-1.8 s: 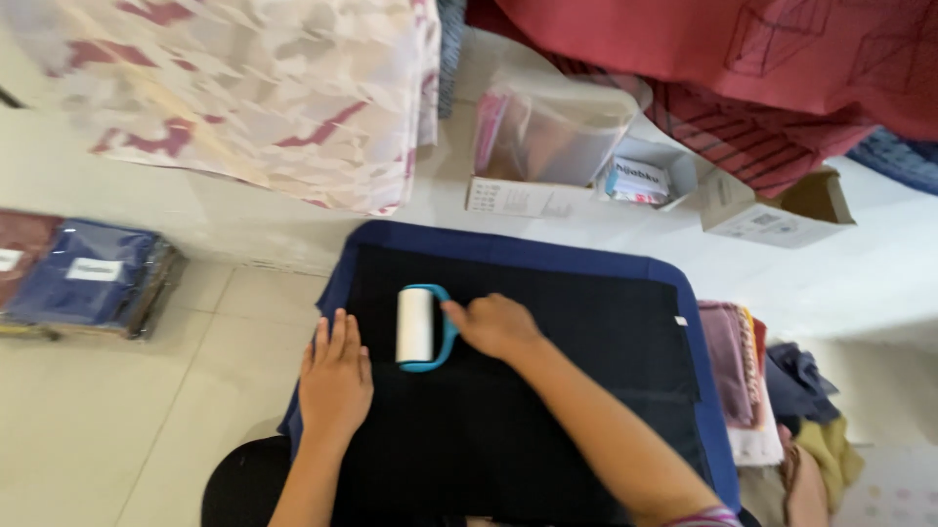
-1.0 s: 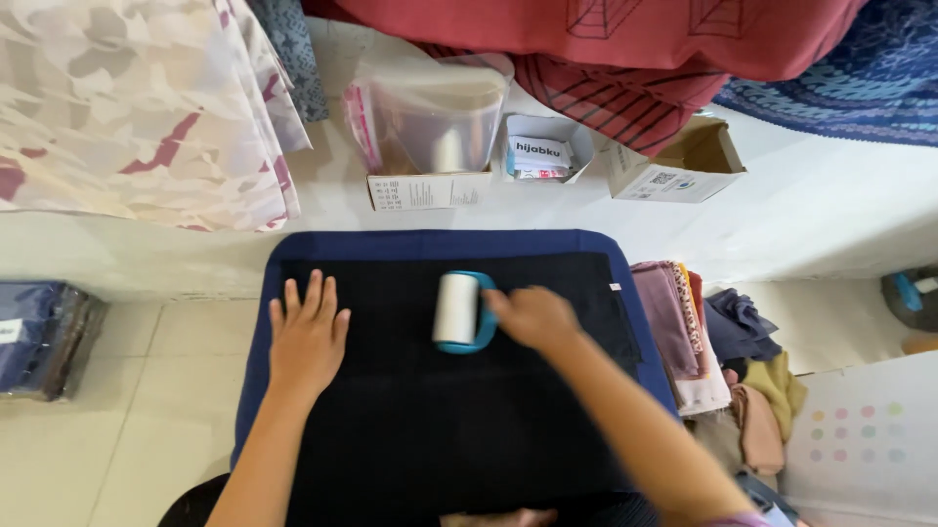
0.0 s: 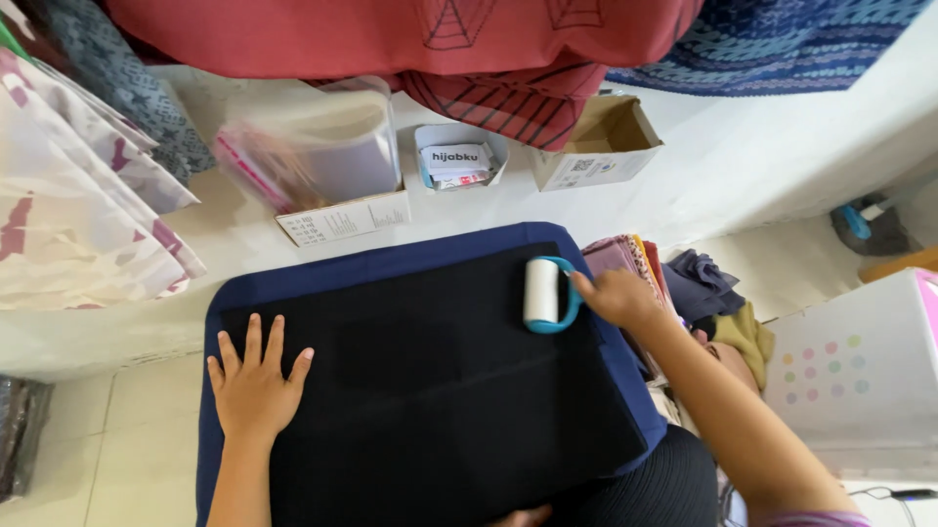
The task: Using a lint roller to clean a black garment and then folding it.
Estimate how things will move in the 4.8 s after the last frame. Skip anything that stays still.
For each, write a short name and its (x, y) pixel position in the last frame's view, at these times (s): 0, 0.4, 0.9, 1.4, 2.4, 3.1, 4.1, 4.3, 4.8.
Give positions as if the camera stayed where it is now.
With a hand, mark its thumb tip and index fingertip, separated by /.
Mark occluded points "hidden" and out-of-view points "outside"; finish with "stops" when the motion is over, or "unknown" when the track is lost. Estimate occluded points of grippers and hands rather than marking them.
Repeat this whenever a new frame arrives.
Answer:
blue-handled lint roller: (558, 294) (492, 271) (519, 298) (406, 346) (347, 323) (566, 280) (621, 299) (651, 191) (403, 438)
left hand: (309, 355)/(276, 321) (309, 353)/(274, 318) (300, 348)/(266, 313) (295, 370)/(273, 335) (285, 340)/(274, 311) (294, 341)/(271, 313) (274, 343)/(257, 314) (283, 399)/(270, 362) (249, 457)/(241, 415)
right hand: (573, 275)/(607, 306) (513, 256)/(538, 286) (533, 286)/(554, 299) (405, 327)/(453, 334) (355, 302)/(392, 312) (576, 260)/(605, 281) (652, 282)/(671, 321) (700, 197)/(669, 237) (410, 408)/(453, 412)

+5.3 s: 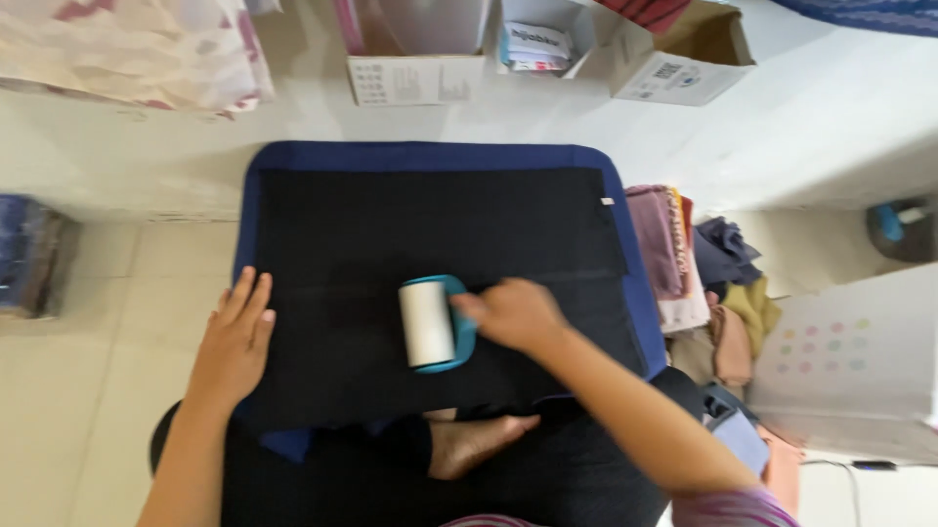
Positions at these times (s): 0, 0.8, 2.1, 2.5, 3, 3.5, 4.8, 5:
blue-handled lint roller: (447, 321) (396, 323) (747, 28) (715, 64) stops
black garment: (440, 290) (440, 290) (440, 290) (440, 290) (423, 290) (440, 275) (418, 242) (419, 240)
left hand: (267, 318)/(270, 276) (312, 333)/(300, 294) (304, 339)/(293, 300) (304, 360)/(298, 329) (255, 435)/(253, 423) (237, 380)/(237, 367) (246, 186)/(236, 199) (248, 182)/(236, 194)
right hand: (463, 303)/(492, 323) (411, 300)/(451, 317) (744, 52)/(729, 69) (789, 118)/(757, 116) (612, 389)/(612, 360) (621, 379)/(617, 363) (590, 191)/(594, 202) (591, 190)/(594, 200)

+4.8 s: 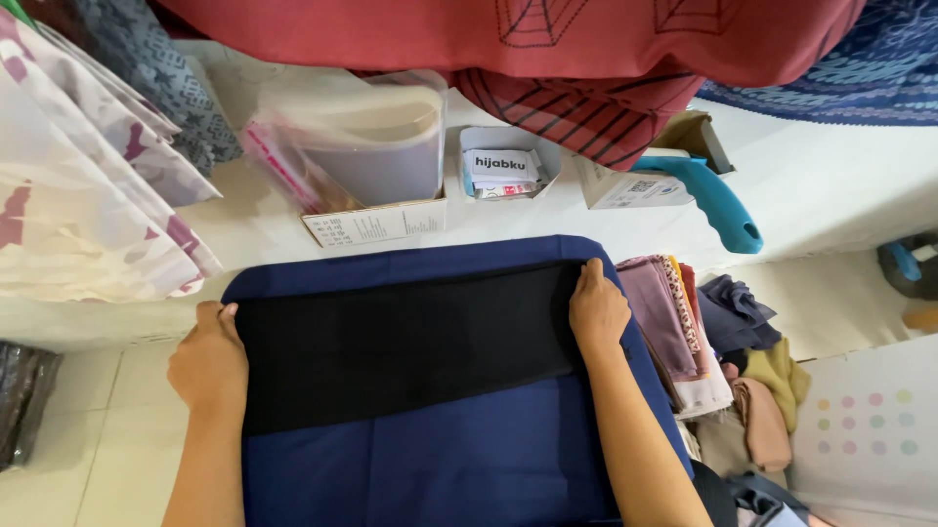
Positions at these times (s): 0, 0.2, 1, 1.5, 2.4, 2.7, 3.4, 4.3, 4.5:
blue-handled lint roller: (689, 173) (689, 173) (689, 173) (689, 173) (689, 173) (689, 173) (689, 173) (316, 396) (355, 373)
black garment: (410, 346) (411, 344) (434, 341) stops
left hand: (231, 306)/(221, 318) (232, 303)/(221, 314) (392, 361)/(378, 317) (286, 370)/(238, 336) (403, 359)/(380, 314) (345, 382)/(316, 340) (290, 402)/(240, 377) (275, 399)/(261, 369) (275, 403)/(262, 371)
right hand: (585, 270)/(590, 280) (586, 269)/(590, 278) (452, 353)/(451, 306) (537, 308)/(558, 267) (457, 363)/(458, 317) (524, 357)/(535, 315) (760, 180)/(787, 168) (326, 381)/(373, 387) (362, 349)/(406, 362)

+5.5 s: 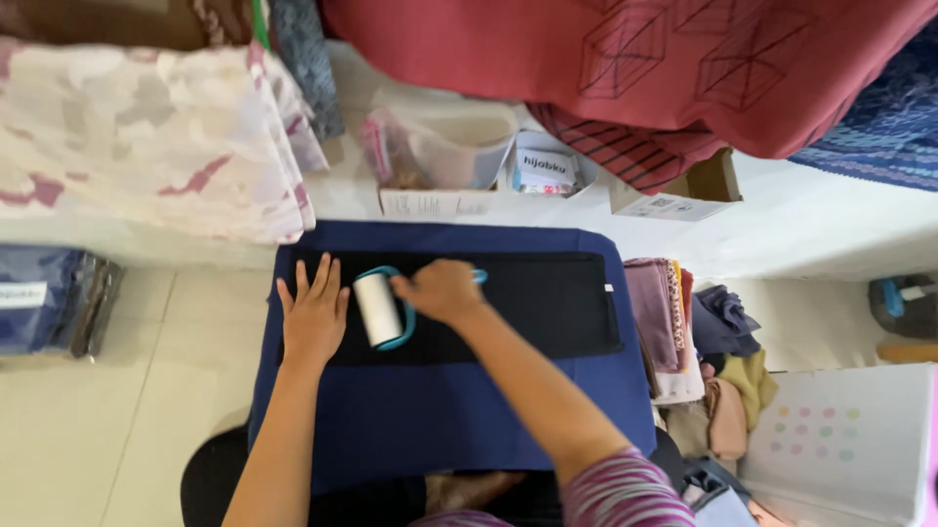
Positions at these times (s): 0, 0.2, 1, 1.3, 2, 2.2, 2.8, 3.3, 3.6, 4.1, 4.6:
blue-handled lint roller: (393, 305) (402, 293) (525, 260) (621, 267) (561, 299) (645, 303) (619, 340) (741, 200) (724, 194) (712, 201) (712, 201)
left hand: (344, 293)/(336, 264) (346, 295)/(338, 265) (351, 297)/(336, 264) (351, 296)/(337, 262) (353, 298)/(337, 265) (352, 299)/(336, 264) (349, 297)/(332, 262) (352, 295)/(335, 260) (351, 293)/(334, 258) (350, 297)/(333, 263) (319, 285)/(315, 261)
right hand: (400, 284)/(429, 295) (407, 274)/(438, 285) (541, 242)/(565, 262) (632, 249)/(646, 266) (568, 277)/(591, 304) (649, 277)/(675, 316) (624, 318)/(645, 349) (779, 208)/(746, 234) (745, 198)/(713, 209) (631, 348)/(619, 343) (597, 338)/(596, 352)

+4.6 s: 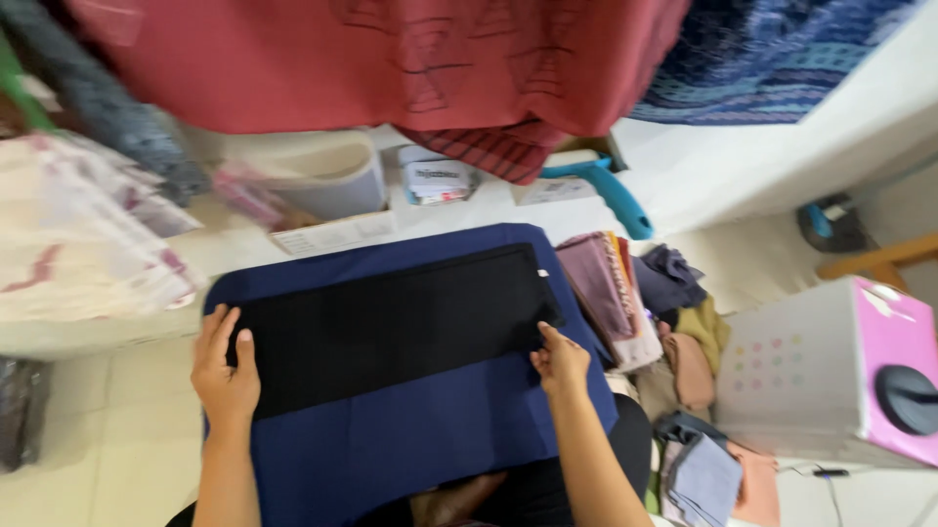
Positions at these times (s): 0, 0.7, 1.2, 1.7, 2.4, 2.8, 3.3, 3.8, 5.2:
black garment: (396, 328) (328, 342) (327, 344) (319, 342) (325, 343) (325, 345) (310, 345) (310, 345) (319, 346)
left hand: (246, 334)/(238, 311) (209, 324)/(273, 319) (267, 348)/(272, 316) (270, 350)/(253, 318) (343, 335)/(325, 302) (343, 336)/(325, 303) (347, 338)/(327, 303) (377, 314)/(375, 287) (392, 281)/(391, 269)
right hand: (547, 323)/(549, 336) (276, 420)/(280, 393) (396, 405)/(394, 390) (407, 379)/(394, 351) (362, 286)/(366, 280) (369, 284)/(381, 279) (388, 290)/(409, 258) (387, 378)/(400, 339) (397, 360)/(420, 331)

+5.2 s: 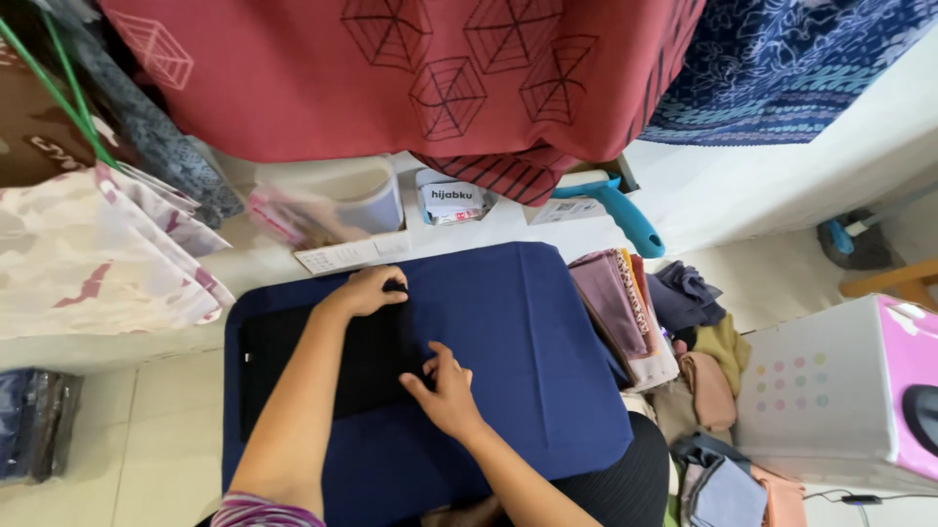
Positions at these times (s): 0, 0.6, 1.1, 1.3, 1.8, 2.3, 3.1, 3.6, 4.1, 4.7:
blue-handled lint roller: (604, 193) (604, 193) (604, 193) (604, 193) (604, 193) (604, 193) (604, 193) (604, 193) (598, 186) (558, 360)
black garment: (330, 363) (417, 361) (458, 366) stops
left hand: (402, 299)/(401, 288) (467, 300)/(470, 274) (442, 369)/(425, 340) (432, 369)/(421, 335) (440, 368)/(409, 335) (446, 355)/(436, 319) (457, 378)/(443, 343) (456, 380)/(432, 341) stops
right hand: (406, 378)/(429, 349) (475, 384)/(478, 363) (522, 379)/(537, 353) (449, 370)/(445, 332) (495, 345)/(520, 311) (453, 347)/(455, 309) (466, 377)/(478, 336) (536, 358)/(560, 318) (598, 205)/(618, 187) (593, 350)/(593, 343)

